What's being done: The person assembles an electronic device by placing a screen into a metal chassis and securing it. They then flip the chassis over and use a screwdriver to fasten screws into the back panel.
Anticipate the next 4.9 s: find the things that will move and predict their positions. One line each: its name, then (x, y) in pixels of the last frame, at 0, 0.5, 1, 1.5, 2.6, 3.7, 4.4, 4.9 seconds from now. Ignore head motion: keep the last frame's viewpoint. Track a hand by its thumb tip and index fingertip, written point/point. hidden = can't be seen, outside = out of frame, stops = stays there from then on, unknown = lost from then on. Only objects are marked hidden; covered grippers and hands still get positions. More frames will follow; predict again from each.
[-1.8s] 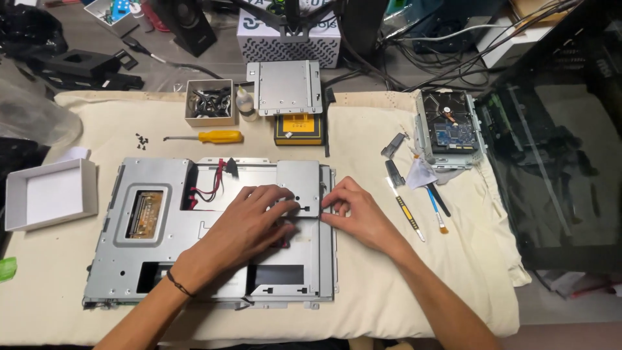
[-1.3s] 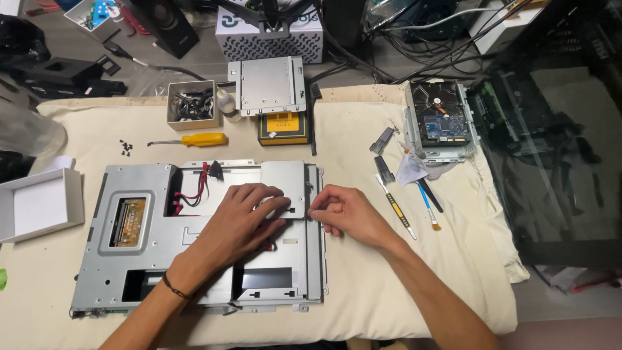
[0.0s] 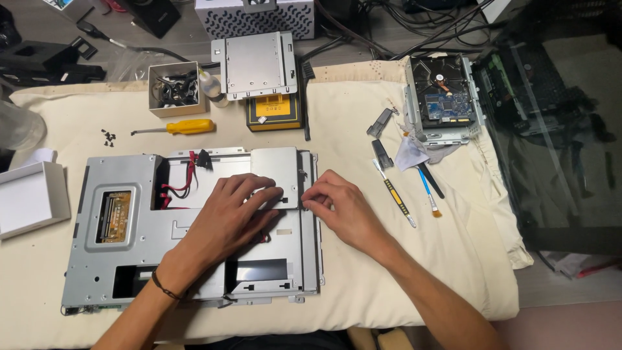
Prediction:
left hand: (274, 211)/(281, 193) (275, 211)/(282, 192) (274, 211)/(281, 192) (274, 211)/(281, 192) (274, 211)/(267, 181) stops

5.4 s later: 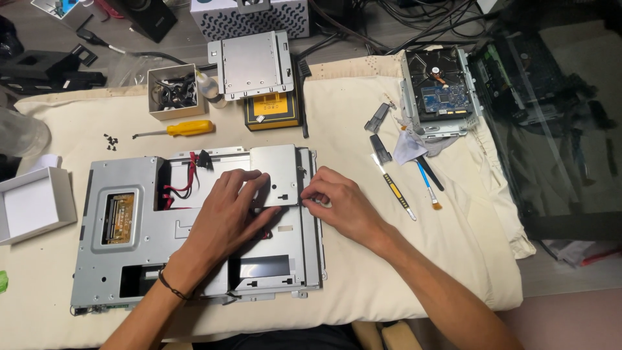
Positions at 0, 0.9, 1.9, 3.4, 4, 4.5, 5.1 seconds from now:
right hand: (308, 204)/(305, 198) (307, 202)/(305, 194) (305, 203)/(304, 198) (305, 181)/(301, 175) (306, 180)/(305, 176) (303, 182)/(302, 180) (300, 180)/(299, 176)

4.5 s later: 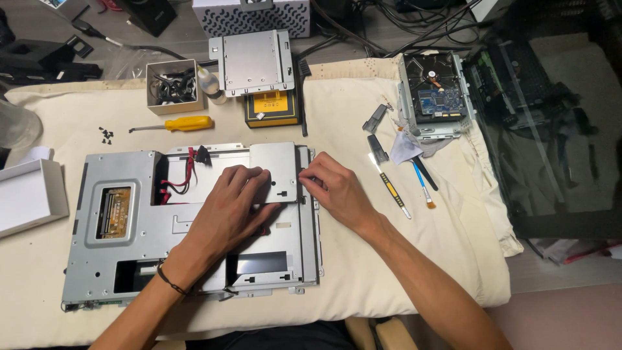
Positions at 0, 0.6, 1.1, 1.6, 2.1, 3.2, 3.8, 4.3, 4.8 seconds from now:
yellow-handled screwdriver: (172, 124) (172, 124) (172, 124) (172, 124) (172, 124) (172, 124) (170, 123) (179, 120) (191, 171)
left hand: (276, 204)/(269, 175) (270, 206)/(266, 175) (171, 226)/(174, 209) (76, 244)/(69, 213) (32, 248)/(51, 220) (75, 220)/(65, 203) (117, 170)/(108, 151) (103, 174)/(94, 155) (105, 206)/(94, 183)
right hand: (303, 180)/(302, 177) (300, 178)/(299, 174) (302, 180)/(300, 172) (300, 178)/(298, 174) (300, 188)/(297, 176) (306, 193)/(302, 191) (166, 131)/(159, 128) (172, 132)/(161, 121) (177, 184)/(157, 179)

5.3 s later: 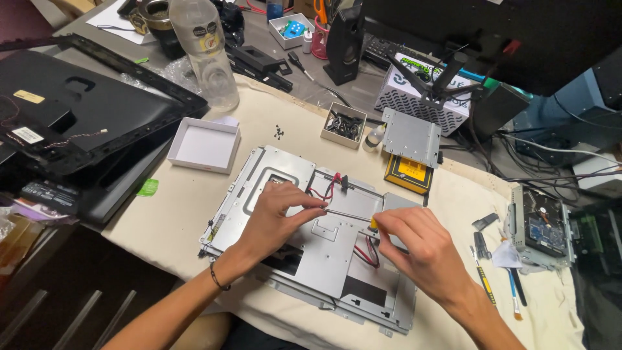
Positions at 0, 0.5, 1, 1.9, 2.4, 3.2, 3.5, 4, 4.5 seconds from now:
yellow-handled screwdriver: (373, 224) (378, 232) (417, 245) (480, 281) (483, 282) (480, 267) stops
left hand: (324, 214)/(326, 209) (325, 222)/(327, 217) (349, 234)/(349, 213) (343, 255)/(346, 227) stops
right hand: (380, 231)/(377, 219) (383, 245)/(382, 228) (421, 253)/(420, 242) (483, 289)/(480, 280) (486, 287)/(483, 282) (483, 273)/(480, 268) (479, 272)/(477, 267) (480, 272)/(477, 267) (473, 272)/(480, 266)

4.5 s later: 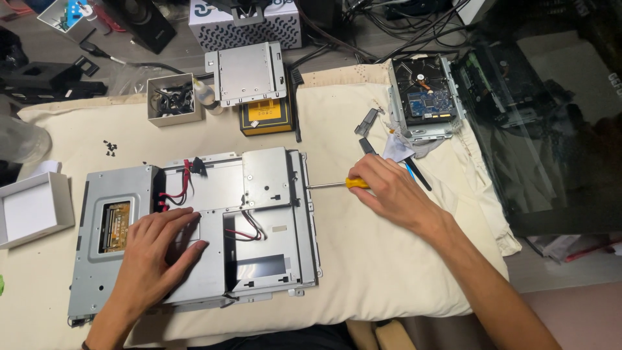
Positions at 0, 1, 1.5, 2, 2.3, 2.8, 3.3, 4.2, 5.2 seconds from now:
left hand: (203, 247)/(197, 218) (201, 246)/(196, 217) (201, 246)/(196, 217) (201, 246)/(195, 217) (201, 246)/(195, 217) (200, 247)/(194, 217) (199, 247)/(194, 217) (200, 247)/(195, 218) (276, 222)/(282, 192)
right hand: (353, 187)/(355, 179) (344, 191)/(352, 176) (346, 191)/(357, 181) (343, 187)/(354, 183) (344, 185)/(356, 185) (342, 194)/(357, 183) (342, 185)/(354, 183) (343, 194)/(354, 184) (341, 187)/(358, 186)

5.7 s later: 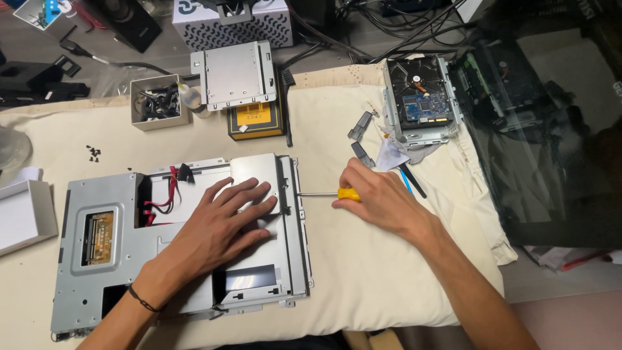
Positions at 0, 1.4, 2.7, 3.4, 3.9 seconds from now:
left hand: (268, 235)/(275, 202) (267, 235)/(276, 202) (242, 224)/(230, 209) stops

